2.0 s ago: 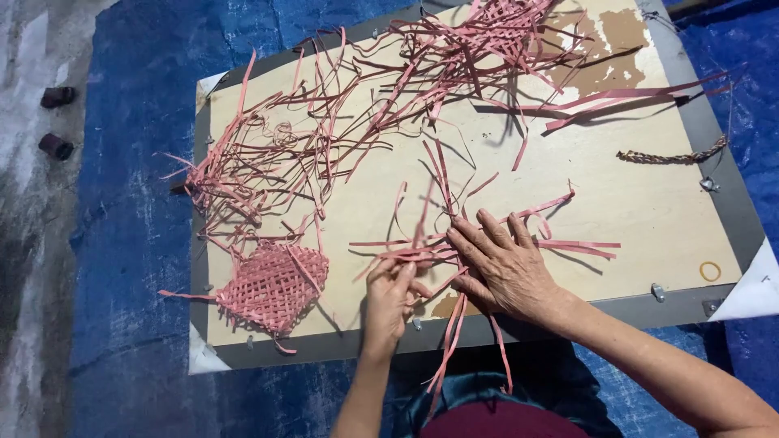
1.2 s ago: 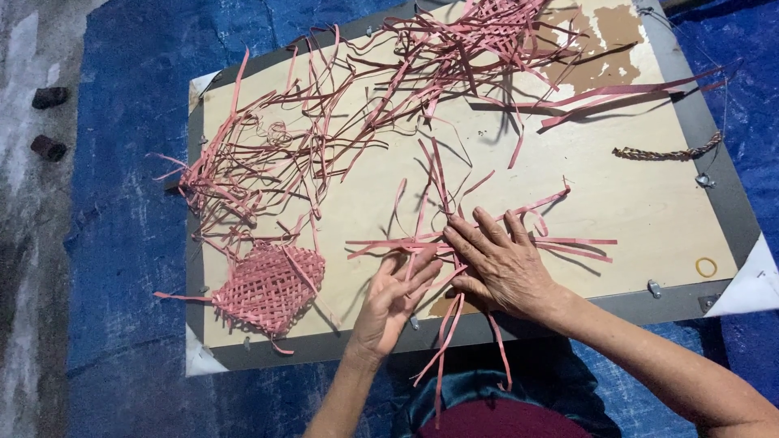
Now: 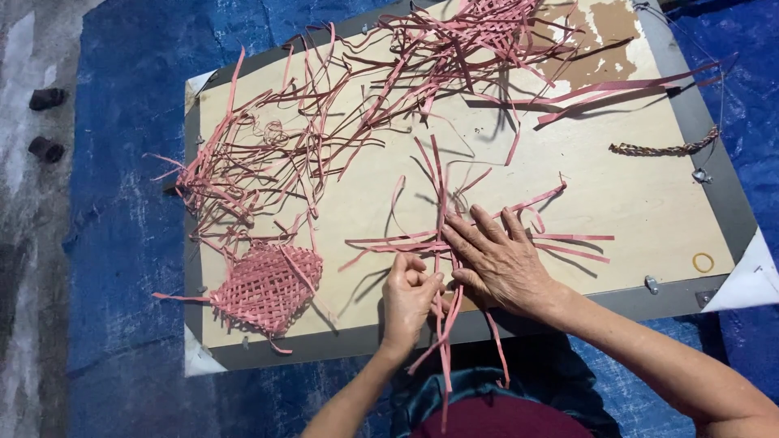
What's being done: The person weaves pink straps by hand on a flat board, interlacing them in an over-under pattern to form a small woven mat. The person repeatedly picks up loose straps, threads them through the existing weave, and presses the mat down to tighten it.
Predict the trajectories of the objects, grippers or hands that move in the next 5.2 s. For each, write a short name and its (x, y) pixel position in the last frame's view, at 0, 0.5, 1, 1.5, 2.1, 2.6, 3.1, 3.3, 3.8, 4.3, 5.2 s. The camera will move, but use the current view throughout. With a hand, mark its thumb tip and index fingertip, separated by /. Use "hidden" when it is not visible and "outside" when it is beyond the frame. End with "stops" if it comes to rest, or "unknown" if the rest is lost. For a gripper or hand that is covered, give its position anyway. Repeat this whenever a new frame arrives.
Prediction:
long pink strap: (438, 268) (446, 268) (444, 272) (446, 270) (448, 265) (448, 265) (448, 265) (448, 265) (448, 265) (420, 276) (362, 272)
left hand: (443, 274)/(427, 268) (446, 272)/(433, 268) (443, 275)/(433, 267) (445, 271)/(448, 268) (426, 285)/(444, 248) (433, 289)/(444, 252) (433, 288)/(446, 251) (432, 288)/(446, 251) (435, 289)/(448, 256) (422, 298)/(430, 291) (368, 280)/(367, 267)
right hand: (452, 276)/(442, 228) (452, 277)/(441, 233) (450, 277)/(447, 224) (452, 276)/(439, 237) (450, 277)/(442, 227) (449, 283)/(451, 217) (454, 283)/(455, 211) (455, 287)/(453, 213) (455, 290)/(441, 235) (455, 287)/(439, 248) (456, 284)/(440, 246)

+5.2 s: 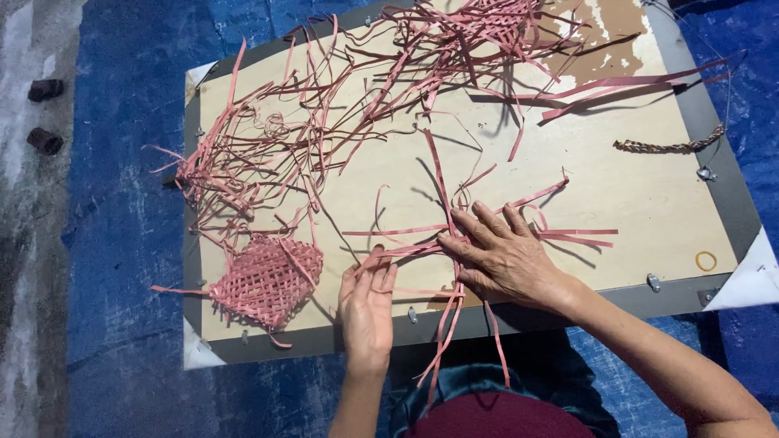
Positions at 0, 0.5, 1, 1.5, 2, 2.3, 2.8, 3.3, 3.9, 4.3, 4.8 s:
long pink strap: (363, 265) (385, 248) (385, 290) (385, 276) (378, 267) (376, 266) (363, 273) (376, 262) (404, 269) (411, 274) (411, 275)
left hand: (369, 273)/(367, 260) (385, 254)/(384, 247) (389, 300)/(388, 287) (391, 282)/(392, 282) (379, 269)/(364, 261) (385, 278)/(357, 260) (376, 279)/(340, 261) (392, 278)/(368, 254) (397, 280)/(373, 253) (411, 282)/(401, 269) (411, 289)/(400, 273)

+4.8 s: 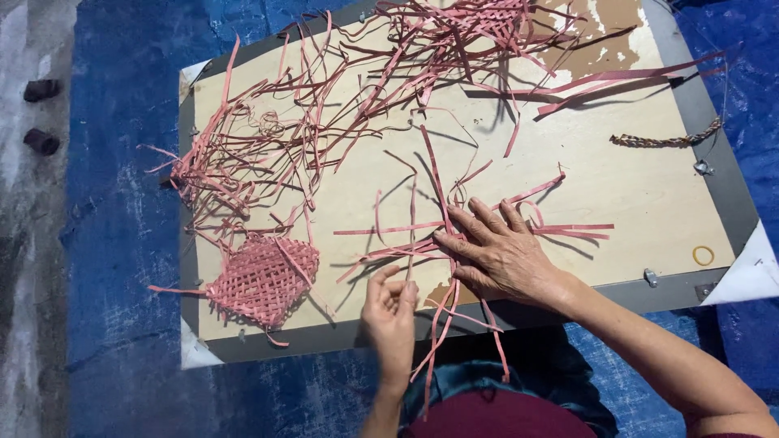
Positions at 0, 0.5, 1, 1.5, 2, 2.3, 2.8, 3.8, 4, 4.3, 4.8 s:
long pink strap: (409, 273) (407, 258) (432, 262) (443, 260) (451, 248) stops
left hand: (409, 286)/(398, 270) (403, 257)/(398, 259) (436, 270)/(429, 270) (447, 264)/(441, 265) (458, 264)/(444, 221) (449, 265)/(436, 220) (449, 265)/(437, 220) (450, 266)/(445, 221) (452, 266)/(446, 222) (455, 266)/(449, 221) (462, 268)/(453, 223)
right hand: (454, 271)/(437, 236) (455, 276)/(439, 238) (455, 275)/(439, 238) (454, 274)/(437, 240) (455, 275)/(440, 244) (456, 276)/(443, 244) (485, 248)/(466, 210) (484, 248)/(472, 228) (480, 252)/(472, 226) stops

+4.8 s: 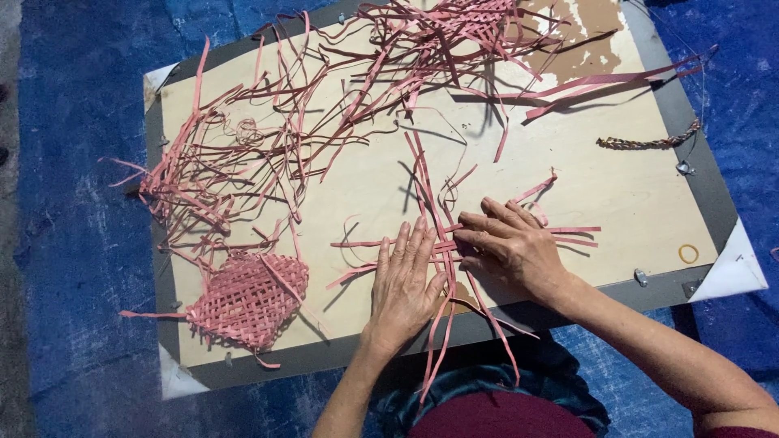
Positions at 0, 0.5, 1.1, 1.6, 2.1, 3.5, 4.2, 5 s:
left hand: (447, 275)/(435, 229) (444, 276)/(435, 231) (447, 278)/(437, 229) (450, 277)/(437, 231) (447, 275)/(436, 228) (445, 276)/(436, 228) (447, 277)/(447, 229) (445, 276)/(452, 231)
right hand: (463, 258)/(460, 235) (472, 250)/(458, 234) (467, 254)/(458, 235) (467, 255)/(457, 236) (462, 260)/(459, 234) (466, 251)/(458, 225) (466, 252)/(462, 228) (491, 263)/(472, 255)

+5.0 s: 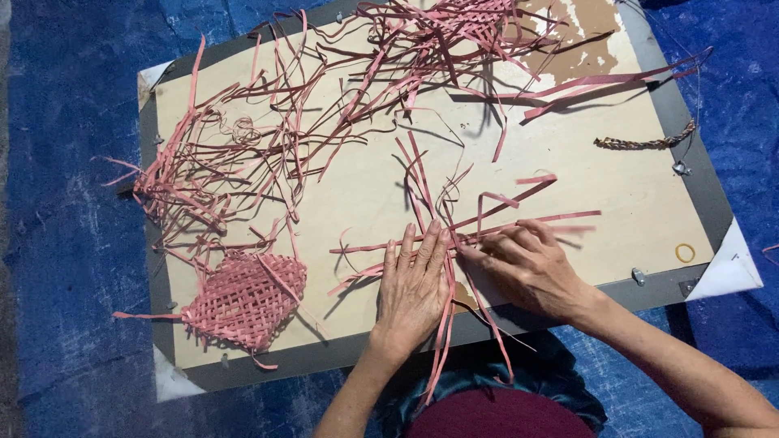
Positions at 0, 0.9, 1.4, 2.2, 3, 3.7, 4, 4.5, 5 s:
left hand: (443, 276)/(449, 231) (442, 277)/(452, 233) (442, 277)/(452, 235) (445, 278)/(430, 229) (452, 278)/(430, 228) (455, 279)/(434, 230) (456, 280)/(439, 228) (456, 280)/(435, 227) (454, 286)/(430, 231)
right hand: (489, 263)/(470, 255) (489, 263)/(473, 258) (474, 259)/(469, 256) (463, 277)/(444, 229) (461, 278)/(446, 231) (460, 276)/(450, 236) (459, 275)/(450, 238) (462, 297)/(443, 254) (458, 294)/(437, 257)

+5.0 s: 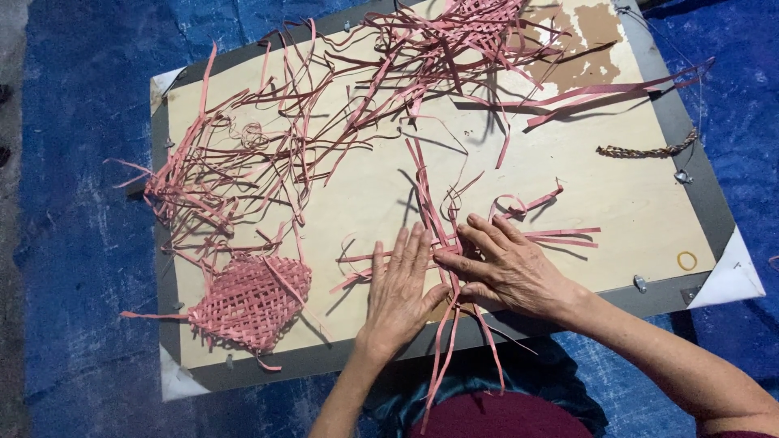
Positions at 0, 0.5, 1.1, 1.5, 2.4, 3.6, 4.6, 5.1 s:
left hand: (453, 288)/(431, 232) (435, 308)/(452, 285) (460, 280)/(444, 232) (463, 284)/(452, 236) (460, 284)/(453, 236) (458, 281)/(462, 240) stops
right hand: (457, 295)/(437, 258) (459, 292)/(437, 254) (457, 292)/(443, 259) (471, 287)/(448, 254) (461, 251)/(452, 228) (481, 244)/(481, 247) (404, 63)/(397, 64) (379, 62)/(384, 75)

